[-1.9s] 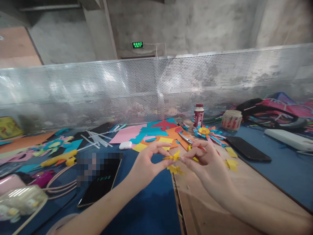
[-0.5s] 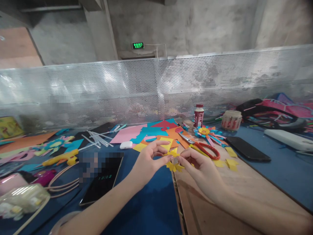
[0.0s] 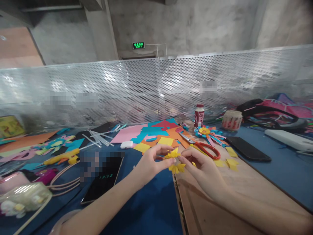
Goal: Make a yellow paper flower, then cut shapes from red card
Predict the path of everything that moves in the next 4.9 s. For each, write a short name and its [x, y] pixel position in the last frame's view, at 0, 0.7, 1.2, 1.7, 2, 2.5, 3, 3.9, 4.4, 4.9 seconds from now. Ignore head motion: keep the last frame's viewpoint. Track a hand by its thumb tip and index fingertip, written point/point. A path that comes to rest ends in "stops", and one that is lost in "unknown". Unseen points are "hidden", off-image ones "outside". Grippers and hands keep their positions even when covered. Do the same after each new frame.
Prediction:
yellow paper flower: [175, 161] [174, 161] [175, 163] [176, 165] [177, 163] [176, 167] [171, 160] [153, 147] [146, 142] [146, 147]
yellow hot glue gun: [66, 156] [66, 156] [66, 156] [66, 156] [66, 156] [66, 156] [66, 156] [66, 156] [90, 146] [123, 132]
left hand: [175, 161]/[173, 150] [174, 164]/[173, 160] [174, 167]/[173, 154] [178, 168]/[176, 150] [176, 167]/[175, 147] [179, 169]/[174, 145] [172, 158]/[171, 151] unknown
right hand: [182, 157]/[181, 162] [179, 167]/[177, 158] [179, 169]/[178, 163] [181, 168]/[179, 167] [179, 166]/[177, 161] [178, 164]/[180, 170] [175, 162]/[174, 165] [99, 145]/[103, 148] unknown

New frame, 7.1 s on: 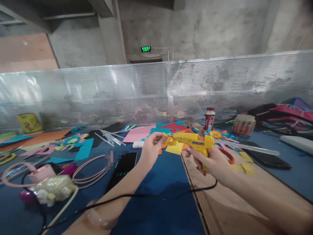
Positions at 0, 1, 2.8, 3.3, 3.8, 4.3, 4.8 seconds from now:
yellow paper flower: [169, 140] [170, 140] [166, 143] [175, 149] stops
yellow hot glue gun: [195, 143] [197, 143] [180, 109] [126, 134] [81, 156] stops
left hand: [167, 137]/[166, 137] [167, 137]/[166, 136] [164, 139]/[163, 140] [173, 144]/[172, 143] [168, 144]/[169, 140] [168, 142]/[168, 142] [170, 144]/[169, 144]
right hand: [189, 148]/[189, 157] [190, 151]/[195, 160] [180, 113]/[176, 115] unknown

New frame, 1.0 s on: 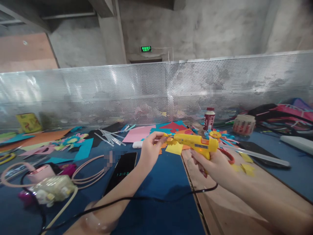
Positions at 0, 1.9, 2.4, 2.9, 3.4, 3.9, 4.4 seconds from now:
yellow paper flower: [170, 140] [166, 143] [175, 149] [172, 147] [171, 147] [173, 148] [174, 149]
yellow hot glue gun: [197, 144] [180, 109] [128, 133] [81, 156] stops
left hand: [167, 137]/[166, 136] [164, 139]/[163, 140] [172, 144]/[172, 144] [168, 144]/[169, 141] [168, 142]/[168, 142] [170, 144]/[169, 144] [173, 146]/[172, 146]
right hand: [190, 151]/[195, 160] [180, 113]/[175, 116] unknown

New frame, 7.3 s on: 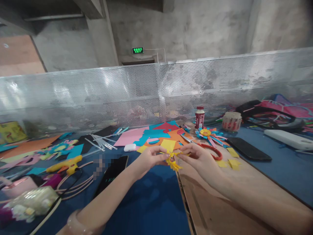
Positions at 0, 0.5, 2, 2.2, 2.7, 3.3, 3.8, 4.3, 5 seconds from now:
yellow paper flower: [173, 162] [176, 158] [177, 161] [176, 162] [175, 162] [175, 159] [176, 159] [178, 160] [174, 153]
right hand: [179, 154]/[181, 151] [183, 152]/[184, 143] [181, 152]/[184, 142] [180, 153]/[183, 143] [182, 149]/[180, 142] [178, 155]/[177, 158] [173, 160]/[173, 155] [176, 158]/[173, 157] [177, 152]/[177, 156]

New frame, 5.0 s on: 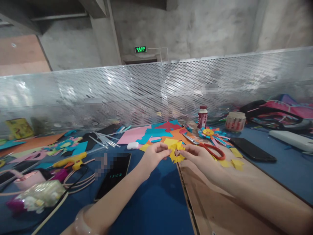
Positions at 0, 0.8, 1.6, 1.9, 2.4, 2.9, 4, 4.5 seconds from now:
yellow paper flower: [177, 151] [177, 155] [166, 149] [165, 151] [161, 151] [159, 142] [167, 149] [167, 145]
yellow hot glue gun: [73, 160] [73, 160] [51, 168] [60, 152] [91, 97] [177, 137] [184, 139] [189, 137]
left hand: [172, 151]/[170, 150] [174, 153]/[174, 151] [162, 148]/[162, 146] [163, 149]/[163, 147] [159, 145]/[159, 143] [157, 141]/[155, 139] [168, 146]/[163, 145] [163, 142]/[161, 139]
right hand: [180, 151]/[179, 155] [180, 153]/[180, 155] [54, 176]/[60, 167] unknown

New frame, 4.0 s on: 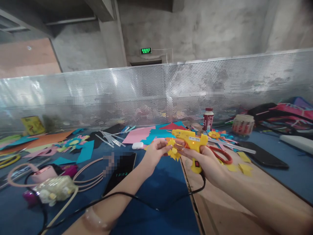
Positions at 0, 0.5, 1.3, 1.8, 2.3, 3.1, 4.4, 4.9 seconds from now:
yellow paper flower: [173, 150] [173, 146] [173, 147] [173, 146] [174, 146] [173, 146] [164, 140] [163, 142]
yellow hot glue gun: [192, 140] [198, 139] [199, 144] [199, 145] [199, 146] [200, 146] [111, 127] [80, 161]
left hand: [174, 147]/[169, 146] [170, 143]/[167, 140] [169, 142]/[166, 141] [169, 143]/[167, 142] [169, 143]/[167, 143] [169, 143]/[168, 143] [160, 140]/[158, 140] [159, 140]/[157, 139]
right hand: [184, 149]/[179, 142] [189, 147]/[188, 149] [193, 154]/[191, 162] [191, 153]/[200, 169] [192, 155]/[204, 169] [193, 156]/[203, 169] [101, 127]/[98, 133] [106, 137]/[108, 144]

